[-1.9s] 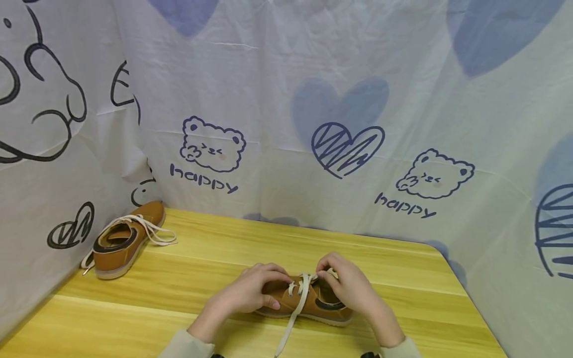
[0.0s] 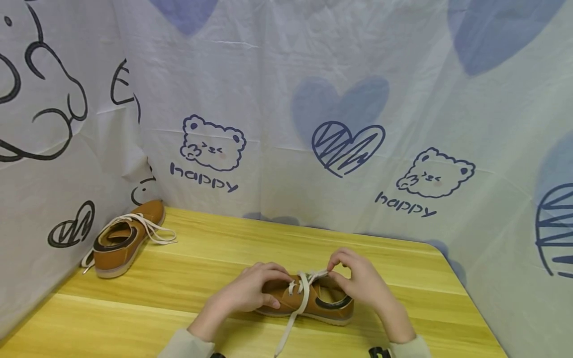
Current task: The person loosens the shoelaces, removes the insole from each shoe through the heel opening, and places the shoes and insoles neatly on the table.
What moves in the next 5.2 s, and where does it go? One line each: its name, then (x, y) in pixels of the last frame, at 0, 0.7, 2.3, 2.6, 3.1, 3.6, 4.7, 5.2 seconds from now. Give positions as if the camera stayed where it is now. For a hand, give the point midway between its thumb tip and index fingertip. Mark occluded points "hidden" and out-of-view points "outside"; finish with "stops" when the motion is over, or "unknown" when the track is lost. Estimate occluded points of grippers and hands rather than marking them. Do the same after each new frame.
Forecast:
right hand: (324, 268) (322, 270) (329, 268) (320, 274) (318, 272) (336, 266) (319, 271) (325, 269)

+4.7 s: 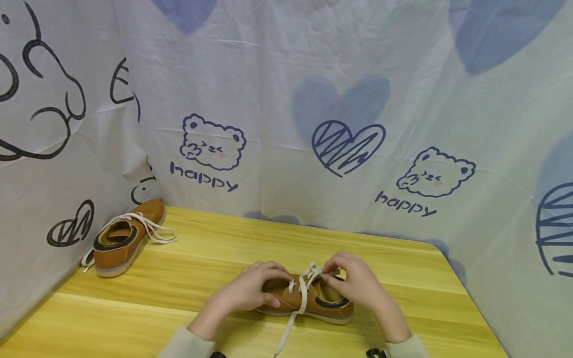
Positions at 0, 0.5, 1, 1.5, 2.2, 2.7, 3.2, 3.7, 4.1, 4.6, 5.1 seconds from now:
right hand: (319, 271) (325, 268) (341, 263) (341, 264) (323, 269) (330, 267) (340, 271) (334, 263) (319, 270) (323, 270) (341, 263)

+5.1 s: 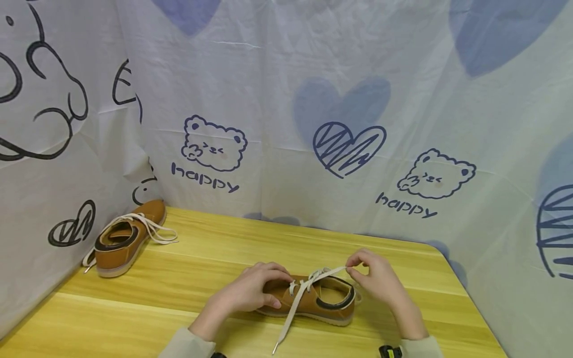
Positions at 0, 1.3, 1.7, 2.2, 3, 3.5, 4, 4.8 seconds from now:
right hand: (341, 264) (321, 271) (316, 275) (327, 268) (339, 269) (322, 269) (314, 276) (330, 262)

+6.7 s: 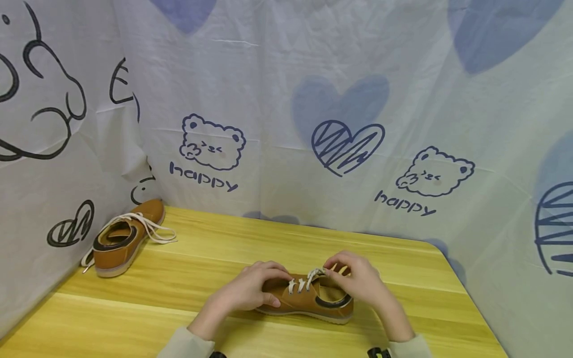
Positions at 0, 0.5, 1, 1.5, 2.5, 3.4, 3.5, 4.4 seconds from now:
white shoelace: (311, 277) (310, 278) (309, 277) (310, 273) (306, 272) (306, 270) (307, 270) (305, 264)
left hand: (286, 285) (286, 284) (285, 282) (284, 266) (289, 275) (282, 273) (280, 273) (274, 270)
right hand: (321, 266) (318, 270) (319, 270) (323, 276) (308, 283) (318, 277) stops

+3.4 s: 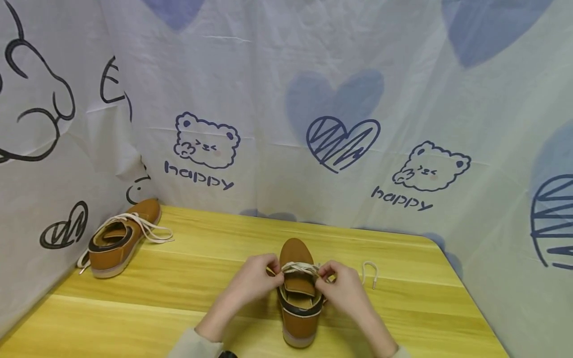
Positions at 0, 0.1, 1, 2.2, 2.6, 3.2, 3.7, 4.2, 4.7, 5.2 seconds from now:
white shoelace: (300, 268) (300, 268) (297, 263) (288, 268) stops
left hand: (279, 271) (277, 271) (270, 268) (286, 249) (285, 250) (267, 271) (269, 281) stops
right hand: (314, 274) (315, 273) (318, 272) (296, 302) (300, 305) (328, 293) (335, 273) (333, 265) (315, 264) (314, 272)

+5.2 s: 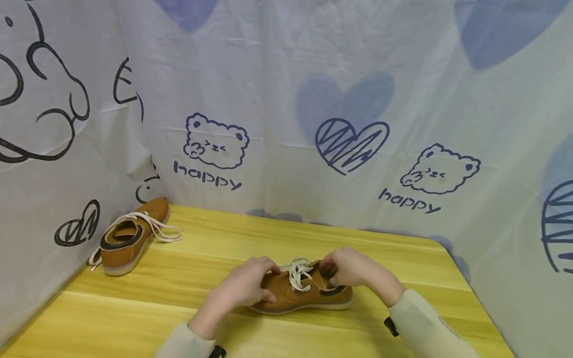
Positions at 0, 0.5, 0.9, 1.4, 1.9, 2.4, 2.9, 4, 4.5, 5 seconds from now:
tan insole: hidden hidden (327, 281) (328, 281) (327, 282) (329, 282) (330, 282) (333, 280) (338, 276) (339, 277)
right hand: (322, 273) (320, 276) (321, 275) (320, 272) (317, 267) (317, 269) (315, 264) (328, 262) (335, 259) (328, 272)

